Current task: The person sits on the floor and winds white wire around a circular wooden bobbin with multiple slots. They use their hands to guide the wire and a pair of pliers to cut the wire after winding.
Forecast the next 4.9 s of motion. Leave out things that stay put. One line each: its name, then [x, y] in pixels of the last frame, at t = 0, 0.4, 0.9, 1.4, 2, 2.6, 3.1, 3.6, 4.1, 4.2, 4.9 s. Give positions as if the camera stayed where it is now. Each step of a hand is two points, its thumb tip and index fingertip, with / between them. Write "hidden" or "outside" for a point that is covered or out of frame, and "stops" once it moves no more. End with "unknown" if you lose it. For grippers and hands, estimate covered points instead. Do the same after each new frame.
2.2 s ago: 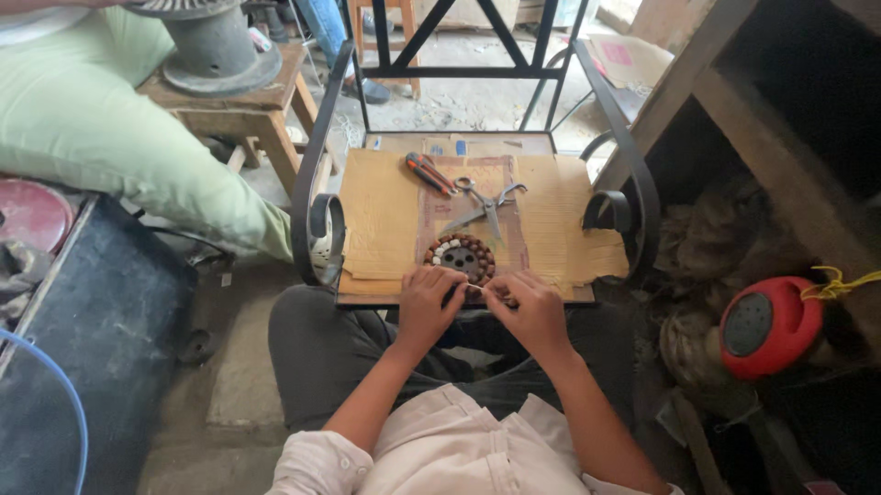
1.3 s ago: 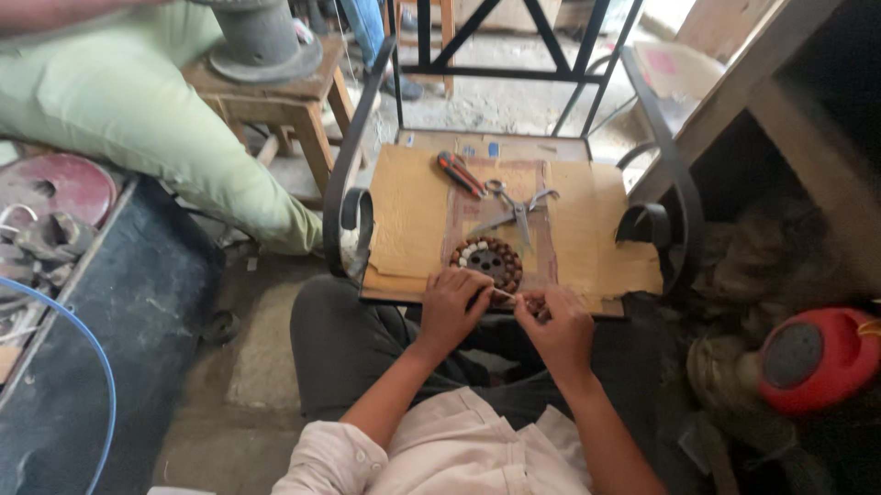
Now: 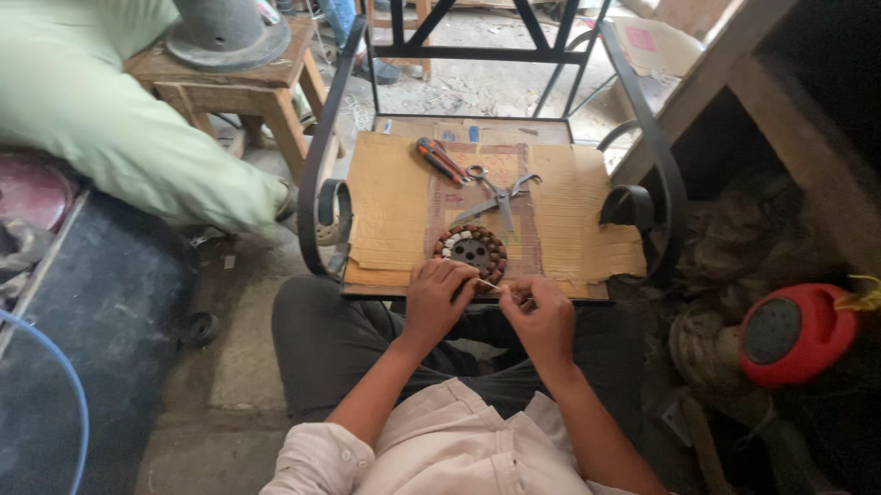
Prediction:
right hand: [505, 288]/[513, 289] [499, 294]/[509, 293] [499, 292]/[509, 289] [502, 285]/[509, 286] [495, 290]/[503, 291] [475, 299]/[480, 300] [476, 295]/[479, 289] [493, 294]/[491, 281] [485, 287]/[494, 272] [486, 285]/[493, 272] [479, 296]/[482, 279]

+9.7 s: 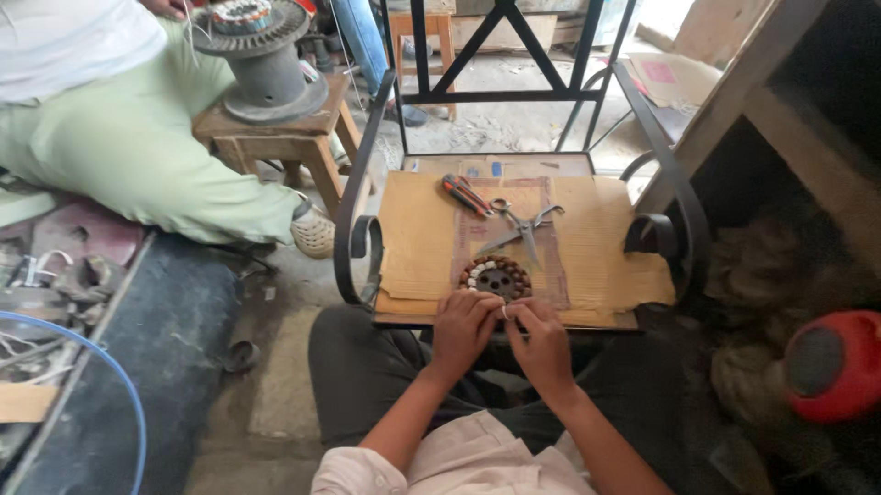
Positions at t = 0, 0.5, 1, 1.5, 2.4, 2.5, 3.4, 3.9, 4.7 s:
white wire: [504, 311] [504, 311] [506, 313] [507, 314] [508, 325] [507, 324] [511, 318] [509, 318] [524, 303]
right hand: [507, 318]/[508, 311] [504, 321]/[508, 315] [503, 323]/[511, 324] [512, 321]/[523, 323] [521, 291]/[522, 276] [512, 285]/[510, 274] [509, 284]/[506, 281] [498, 277]/[501, 272] [568, 271]/[559, 266]

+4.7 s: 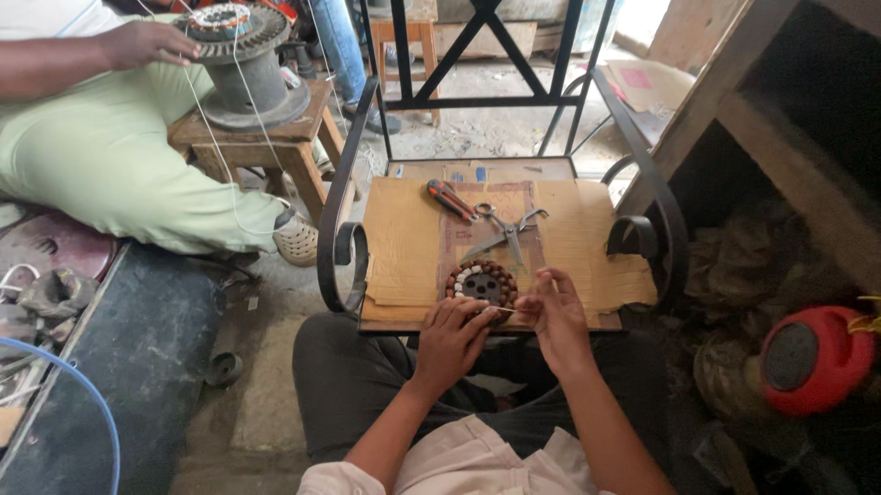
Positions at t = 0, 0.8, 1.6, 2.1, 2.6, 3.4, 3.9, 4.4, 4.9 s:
white wire: [507, 311] [511, 314] [499, 319] [500, 319] [502, 325] [523, 334] [514, 336] [505, 338] [497, 340]
round slotted bobbin with brown coils: [482, 290] [478, 286] [479, 288] [482, 285] [481, 285] [462, 284] [452, 289] [473, 296] [471, 291]
left hand: [486, 328]/[493, 309] [486, 322]/[483, 302] [487, 323]/[484, 303] [488, 325]/[486, 303] [488, 324]/[486, 302] [485, 308]/[489, 285] [487, 312]/[491, 289] [482, 335]/[484, 312] [483, 338]/[485, 328]
right hand: [549, 278]/[540, 273] [544, 311]/[530, 319] [509, 333]/[502, 342] [522, 326]/[514, 335] [525, 324]/[513, 334] [516, 326]/[506, 333] [508, 323]/[498, 330] [517, 335]/[512, 345] [521, 350]/[512, 360]

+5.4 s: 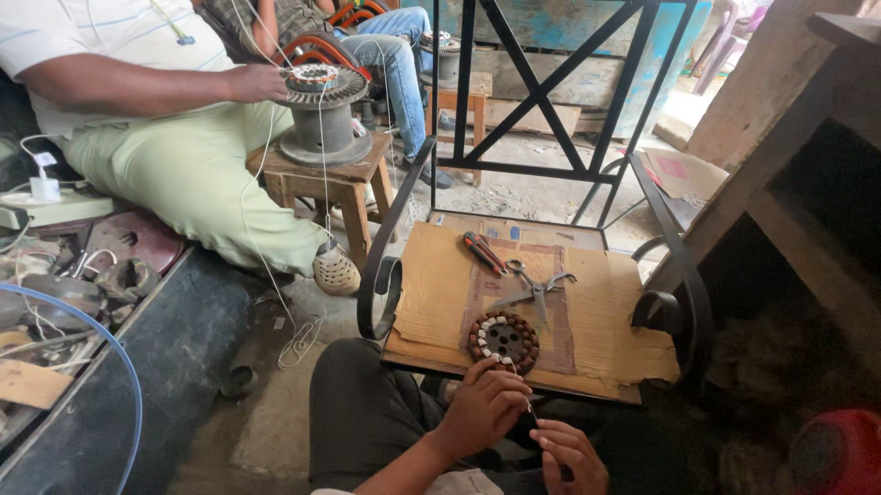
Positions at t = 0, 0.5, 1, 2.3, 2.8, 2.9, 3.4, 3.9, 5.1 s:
white wire: [524, 396] [508, 383] stops
left hand: [524, 407]/[522, 401] [529, 432]/[528, 430] [501, 445]/[485, 399] [505, 430]/[505, 447] [520, 480]/[509, 484] [524, 485]/[516, 486] [504, 466]/[497, 483] [497, 442]/[495, 404] [496, 442]/[488, 442]
right hand: [549, 448]/[546, 444] [543, 430]/[540, 431] [538, 426]/[531, 431] [548, 426]/[544, 426] [733, 357]/[717, 347] [734, 358]/[685, 361] [723, 373]/[668, 370] [690, 394]/[671, 382] [497, 432]/[497, 427]

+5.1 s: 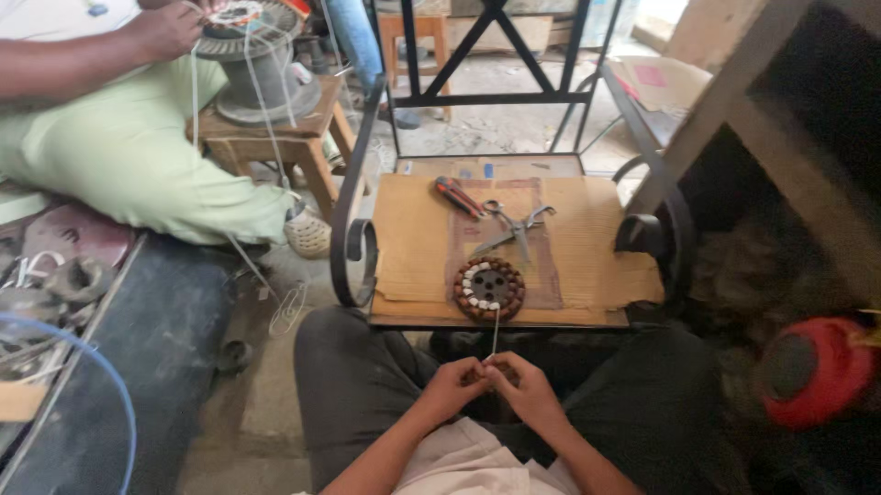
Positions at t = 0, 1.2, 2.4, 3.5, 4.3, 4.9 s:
white wire: [496, 334] [496, 323] [501, 318] [503, 306] [497, 304] [497, 320]
left hand: [491, 384]/[483, 384] [491, 387]/[484, 388] [490, 356]/[495, 349] [493, 349]/[480, 337] [490, 342]/[464, 340] [494, 345]/[470, 339]
right hand: [490, 375]/[490, 369] [496, 363]/[491, 360] [503, 359]/[498, 368] [500, 353]/[504, 351] [501, 347]/[504, 340] [501, 350]/[504, 342]

